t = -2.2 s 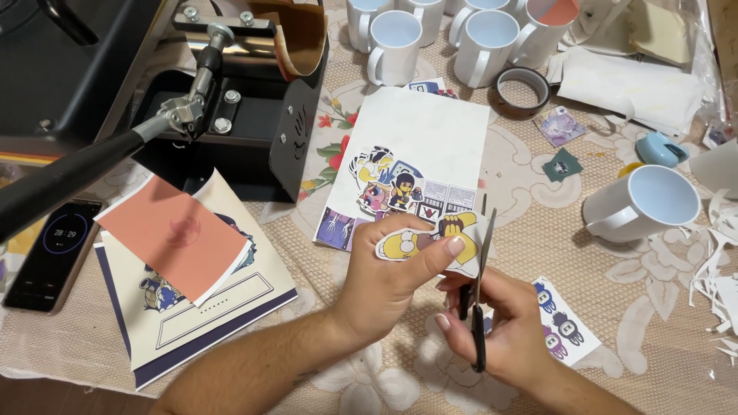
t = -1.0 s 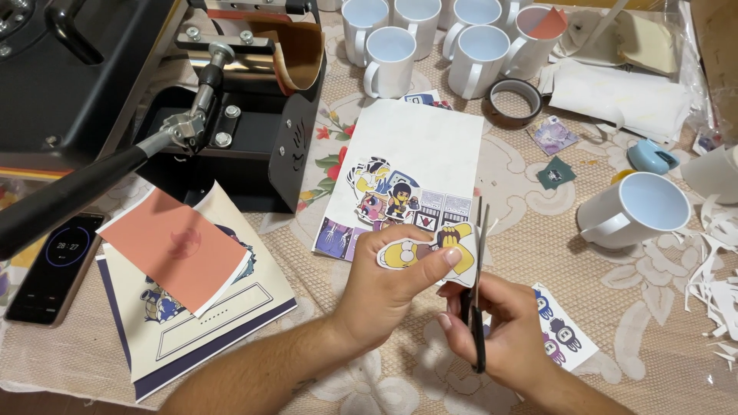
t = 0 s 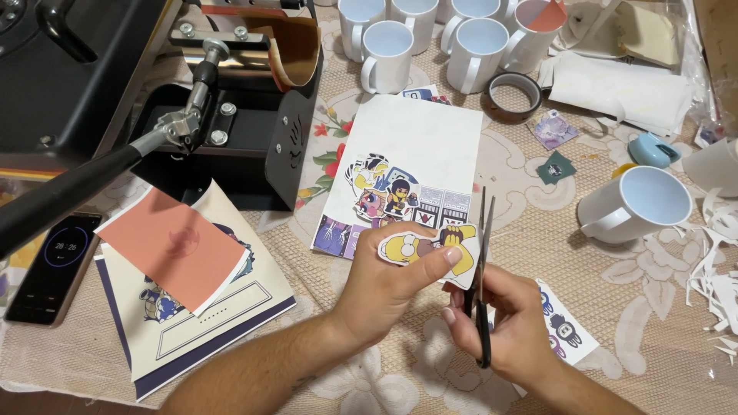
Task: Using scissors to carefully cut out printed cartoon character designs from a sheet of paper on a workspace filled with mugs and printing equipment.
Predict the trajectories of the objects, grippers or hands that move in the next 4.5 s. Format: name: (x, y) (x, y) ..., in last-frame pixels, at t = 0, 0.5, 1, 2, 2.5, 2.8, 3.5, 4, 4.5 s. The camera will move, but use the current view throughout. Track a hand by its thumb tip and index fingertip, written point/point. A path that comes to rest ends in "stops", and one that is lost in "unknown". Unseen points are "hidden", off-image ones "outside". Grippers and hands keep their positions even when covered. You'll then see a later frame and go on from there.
black-handled scissors: (480, 280) (478, 279) (475, 282) (497, 281) (504, 285) (508, 288) (517, 293) (616, 277) (576, 297)
Homer Simpson cutout: (431, 250) (426, 238) (421, 226) (424, 217) (471, 263) (441, 228) (378, 224) (343, 221) (343, 221)
left hand: (457, 251)/(446, 252) (447, 242)/(432, 253) (440, 237)/(419, 238) (438, 229)/(420, 236) (478, 276)/(456, 282) (443, 233)/(441, 229) (428, 192)/(425, 167) (476, 256)/(468, 260) (353, 282)/(366, 259)
right hand: (445, 311)/(452, 297) (445, 311)/(451, 298) (443, 312)/(447, 298) (463, 309)/(466, 292) unknown

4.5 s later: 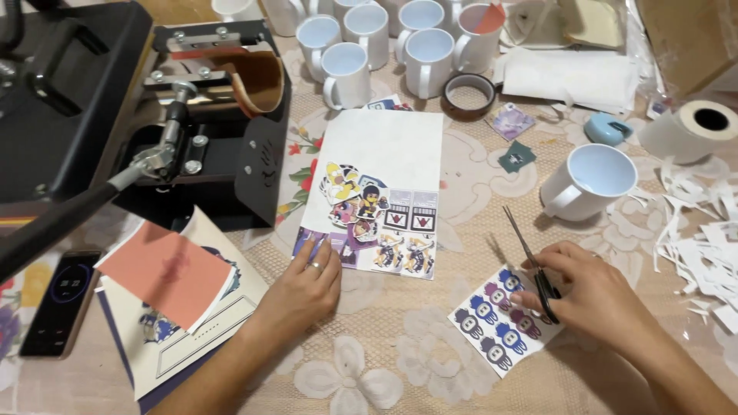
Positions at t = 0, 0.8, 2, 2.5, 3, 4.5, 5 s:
black-handled scissors: (534, 267) (448, 200) (401, 181) stops
red and pink character cutout: (402, 108) (402, 108) (397, 113) (337, 210) (337, 238) stops
dark green cutout: (515, 157) (515, 157) (515, 157) (515, 157) (508, 156) (302, 211) (302, 211)
white sheet with printed designs: (376, 188) (355, 232) (345, 219) stops
left hand: (329, 278)/(340, 255) (309, 325)/(311, 307) (305, 266)/(307, 262) (330, 277)/(322, 235) (340, 289)/(320, 230) (311, 254)/(287, 214) (301, 250)/(283, 213)
right hand: (513, 301)/(524, 271) (443, 221)/(459, 191) (404, 126)/(424, 117) (364, 220)/(368, 196) (513, 166)/(527, 136) (511, 130)/(545, 121) (540, 113)/(546, 104)

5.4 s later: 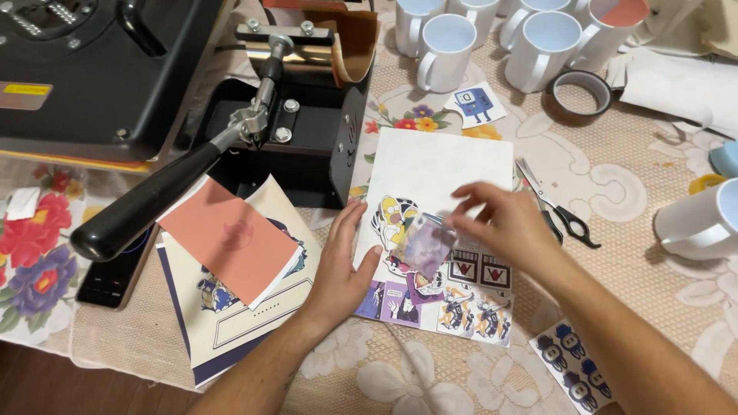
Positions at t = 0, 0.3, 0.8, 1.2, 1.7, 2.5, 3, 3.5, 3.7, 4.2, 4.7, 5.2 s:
black-handled scissors: (548, 205) (548, 205) (548, 205) (548, 205) (548, 205) (548, 205) (548, 205) (548, 205) (548, 205) (548, 205) (558, 212) (573, 212)
blue robot (BMO) cutout: (473, 104) (473, 104) (497, 84) (568, 207) (511, 181) (505, 148) (513, 145) (502, 141) (494, 140) (487, 162) (490, 244) (487, 248)
lilac square cutout: (426, 243) (452, 239) stops
white sheet with printed designs: (438, 219) (438, 219) (438, 219) (438, 219) (444, 230) (458, 199) (459, 189) (451, 191) (439, 182) (447, 190) stops
left hand: (375, 249)/(365, 203) (377, 248)/(365, 202) (377, 251)/(354, 208) (364, 236)/(359, 209) (364, 230)/(349, 215) (378, 238)/(378, 217) (371, 224)/(364, 210) (380, 243)/(389, 211) (361, 229)/(374, 196) (390, 232)/(398, 188) (501, 252)/(489, 245) (491, 253)/(480, 252)
right hand: (451, 222)/(452, 199) (490, 118)/(517, 99) (509, 104)/(515, 98) (580, 227)/(559, 221) (528, 194)/(521, 199) (512, 164)/(510, 164) (522, 163)/(519, 160) (509, 159)/(504, 157) (498, 158)/(493, 158) (512, 184)/(506, 181) (568, 232)/(562, 204) (567, 245)/(576, 200)

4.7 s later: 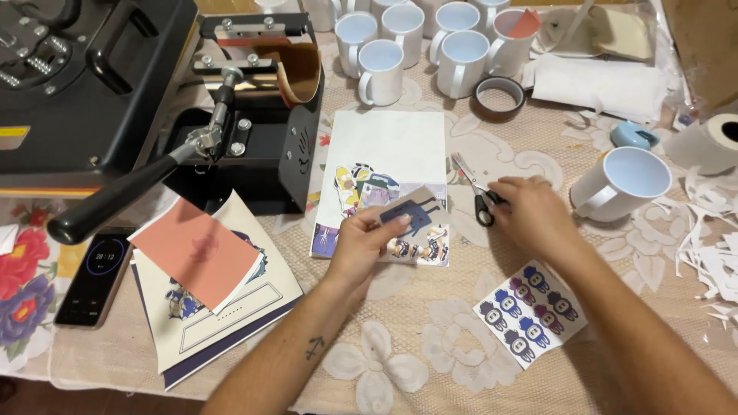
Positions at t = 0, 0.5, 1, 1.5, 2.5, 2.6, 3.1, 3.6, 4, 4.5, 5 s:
black-handled scissors: (479, 191) (493, 189) (554, 223) (593, 216) (497, 241) (496, 239) (497, 238) (493, 239) (483, 243) stops
blue robot (BMO) cutout: (408, 216) (410, 222) (465, 208) (488, 220) (473, 222) (472, 222) (472, 219) (470, 212) stops
left hand: (420, 223)/(413, 220) (415, 226)/(410, 228) (471, 222)/(469, 222) (503, 239)/(509, 224) (492, 234)/(486, 240) (491, 234)/(485, 238) (493, 233)/(482, 238) (485, 222)/(486, 224) (481, 220)/(486, 215) (484, 219)/(478, 231) (483, 218)/(484, 222)
right hand: (495, 210)/(488, 187) (497, 222)/(500, 183) (490, 251)/(517, 230) (522, 247)/(556, 233) (464, 300)/(472, 288) (462, 300)/(472, 287) (462, 299)/(472, 285) (459, 299)/(470, 284) stops

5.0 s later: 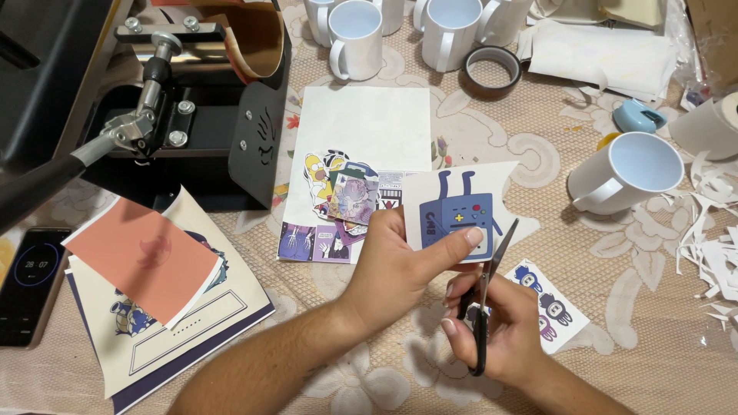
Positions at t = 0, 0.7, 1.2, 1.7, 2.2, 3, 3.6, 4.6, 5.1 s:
black-handled scissors: (483, 288) (485, 292) (485, 290) (488, 289) (501, 285) (502, 285) (499, 278) (485, 285) (491, 288)
blue robot (BMO) cutout: (457, 221) (460, 228) (463, 231) (465, 233) (470, 245) (477, 251) (468, 224) (463, 211) (471, 224)
left hand: (478, 233)/(479, 237) (479, 243)/(479, 234) (481, 246)/(472, 246) (483, 248)/(478, 247) (492, 259)/(480, 258) (499, 260)/(497, 251) (481, 239)/(486, 226) (465, 222)/(466, 221) (474, 237)/(468, 237)
right hand: (446, 319)/(454, 301) (445, 325)/(453, 304) (447, 324)/(453, 302) (448, 322)/(456, 299) (457, 316)/(460, 302) (463, 309)/(478, 300) (458, 312)/(465, 295) (447, 320)/(451, 305) (451, 321)/(453, 302)

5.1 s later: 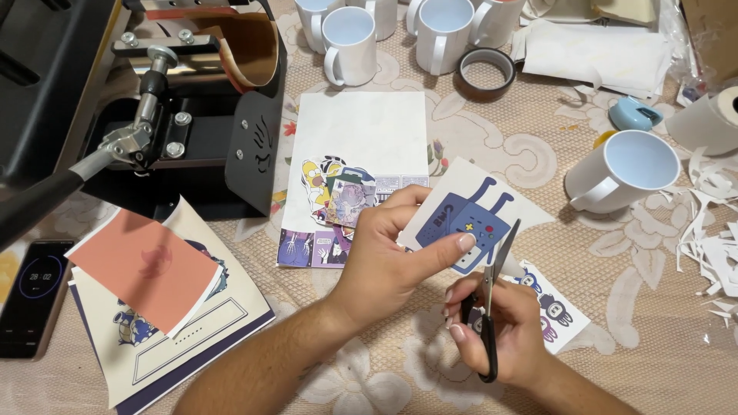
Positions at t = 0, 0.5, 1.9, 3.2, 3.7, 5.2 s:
black-handled scissors: (489, 290) (491, 289) (499, 286) (507, 279) (510, 277) (486, 294)
blue robot (BMO) cutout: (466, 227) (471, 233) (475, 240) (479, 250) (480, 252) (455, 231)
left hand: (469, 240)/(463, 241) (473, 246)/(468, 242) (480, 253)/(479, 247) (486, 265)/(481, 259) (486, 266)/(482, 262) (454, 239)/(442, 241)
right hand: (450, 324)/(452, 305) (454, 322)/(455, 305) (461, 312)/(463, 300) (466, 309)/(470, 301) (469, 306)/(474, 307) (454, 330)/(451, 308)

